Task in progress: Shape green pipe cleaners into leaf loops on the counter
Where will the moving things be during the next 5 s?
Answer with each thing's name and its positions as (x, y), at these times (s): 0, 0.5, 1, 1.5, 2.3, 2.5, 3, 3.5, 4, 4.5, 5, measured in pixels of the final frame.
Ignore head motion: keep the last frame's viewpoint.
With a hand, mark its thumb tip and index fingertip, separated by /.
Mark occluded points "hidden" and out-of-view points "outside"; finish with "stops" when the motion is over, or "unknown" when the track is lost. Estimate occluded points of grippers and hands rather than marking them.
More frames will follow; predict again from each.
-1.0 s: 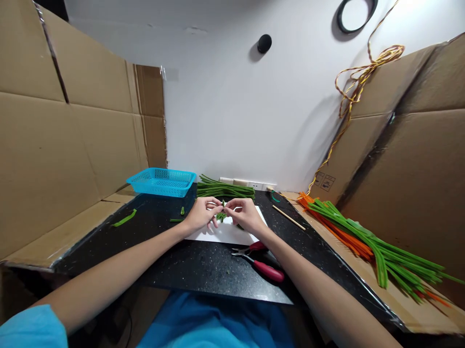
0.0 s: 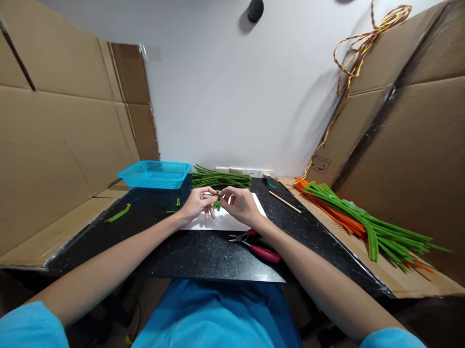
left hand: (225, 197)/(218, 197) (227, 196)/(225, 198) (225, 194)/(223, 198) (226, 196)/(223, 203) (221, 204)/(223, 208) (220, 202)/(222, 206) (222, 194)/(219, 202) (223, 192)/(216, 200) (225, 194)/(219, 201) (221, 204)/(222, 208) (222, 194)/(219, 199)

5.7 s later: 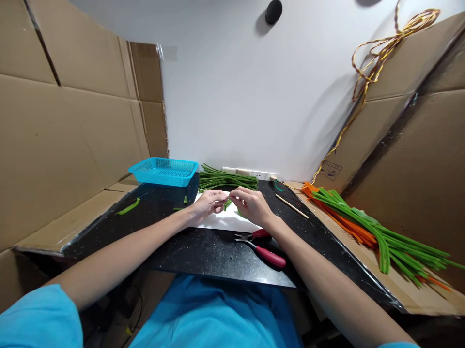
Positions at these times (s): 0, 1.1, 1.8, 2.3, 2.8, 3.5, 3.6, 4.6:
left hand: (231, 196)/(224, 200) (228, 201)/(227, 204) (231, 204)/(227, 208) (226, 205)/(226, 211) (232, 195)/(225, 203) (232, 196)/(226, 198) stops
right hand: (231, 197)/(226, 201) (233, 192)/(231, 201) (227, 198)/(236, 207) (226, 202)/(237, 206) (226, 194)/(232, 203) (232, 193)/(236, 204) (231, 191)/(233, 201) (228, 196)/(229, 201)

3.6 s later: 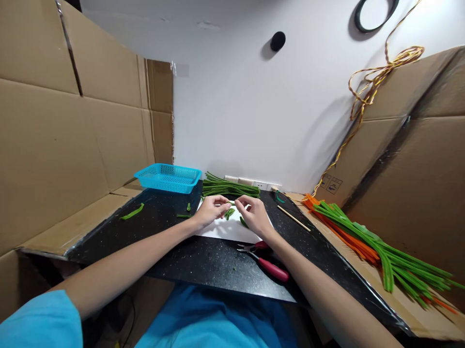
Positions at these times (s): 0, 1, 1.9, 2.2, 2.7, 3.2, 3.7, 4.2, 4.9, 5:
right hand: (235, 201)/(236, 210) (232, 205)/(232, 210) (228, 208)/(230, 213) (231, 204)/(232, 212) (232, 207)/(234, 218) (232, 208)/(230, 210) (231, 206)/(232, 210) (234, 201)/(234, 202) (234, 204)/(231, 203) (237, 202)/(232, 203)

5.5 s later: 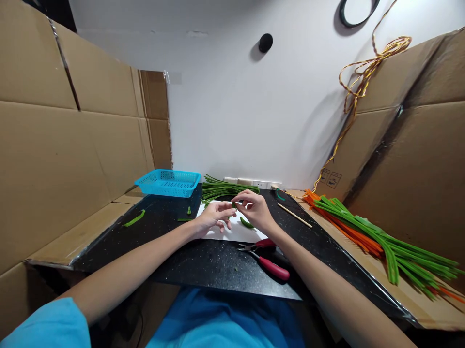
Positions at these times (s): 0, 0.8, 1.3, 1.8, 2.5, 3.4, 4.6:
left hand: (239, 210)/(236, 212) (230, 207)/(230, 205) (231, 202)/(230, 202) (232, 201)/(229, 201) (230, 205)/(227, 202) (235, 205)/(231, 204) (232, 208)/(226, 207)
right hand: (235, 203)/(232, 203) (228, 209)/(231, 209) (228, 206)/(231, 207) (228, 208)/(231, 209) (231, 209)/(231, 211) stops

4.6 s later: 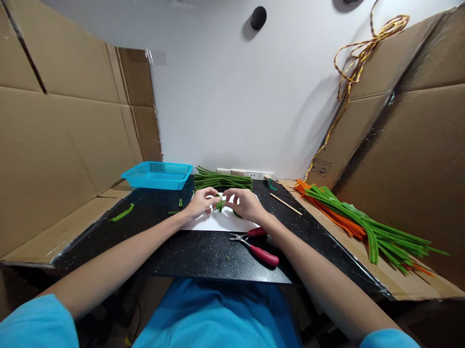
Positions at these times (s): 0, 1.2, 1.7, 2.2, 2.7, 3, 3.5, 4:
long green pipe cleaner: hidden hidden (223, 186) (225, 186) (226, 179) (228, 168) (249, 158) (236, 177)
left hand: (224, 198)/(219, 197) (204, 190)/(208, 185) (195, 188)/(200, 185) (199, 195)/(202, 190) (199, 194)/(202, 190) (197, 193)/(201, 191) (210, 195)/(210, 181) (219, 193)/(226, 200)
right hand: (225, 203)/(222, 200) (240, 199)/(236, 187) (245, 197)/(244, 193) (247, 193)/(244, 186) (251, 186)/(244, 176) (256, 181)/(256, 163) (261, 175)/(270, 149) (253, 180)/(254, 155)

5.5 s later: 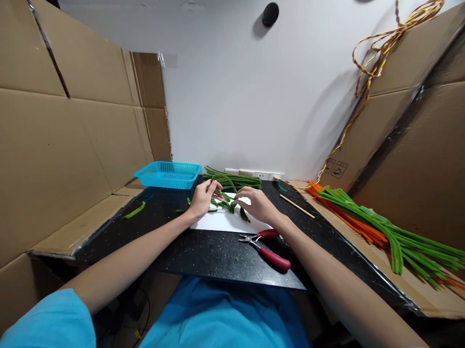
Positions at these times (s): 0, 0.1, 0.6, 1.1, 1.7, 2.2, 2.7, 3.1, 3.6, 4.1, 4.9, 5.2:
long green pipe cleaner: (227, 178) (228, 178) (226, 182) (230, 201) (233, 195) stops
left hand: (219, 180)/(221, 188) (219, 180)/(221, 188) (222, 188)/(214, 173) (232, 207)/(236, 202) (232, 196)/(230, 207) (232, 197)/(228, 209) (233, 196)/(227, 210) (233, 198)/(227, 210) stops
right hand: (236, 200)/(233, 202) (235, 201)/(233, 203) (237, 201)/(235, 203) (230, 204)/(231, 206) (233, 195)/(233, 194) (234, 195)/(236, 196) (237, 192)/(237, 193) (237, 193)/(236, 193) (236, 193)/(235, 193) (236, 193)/(236, 195) (234, 196)/(233, 198) (234, 197)/(232, 198)

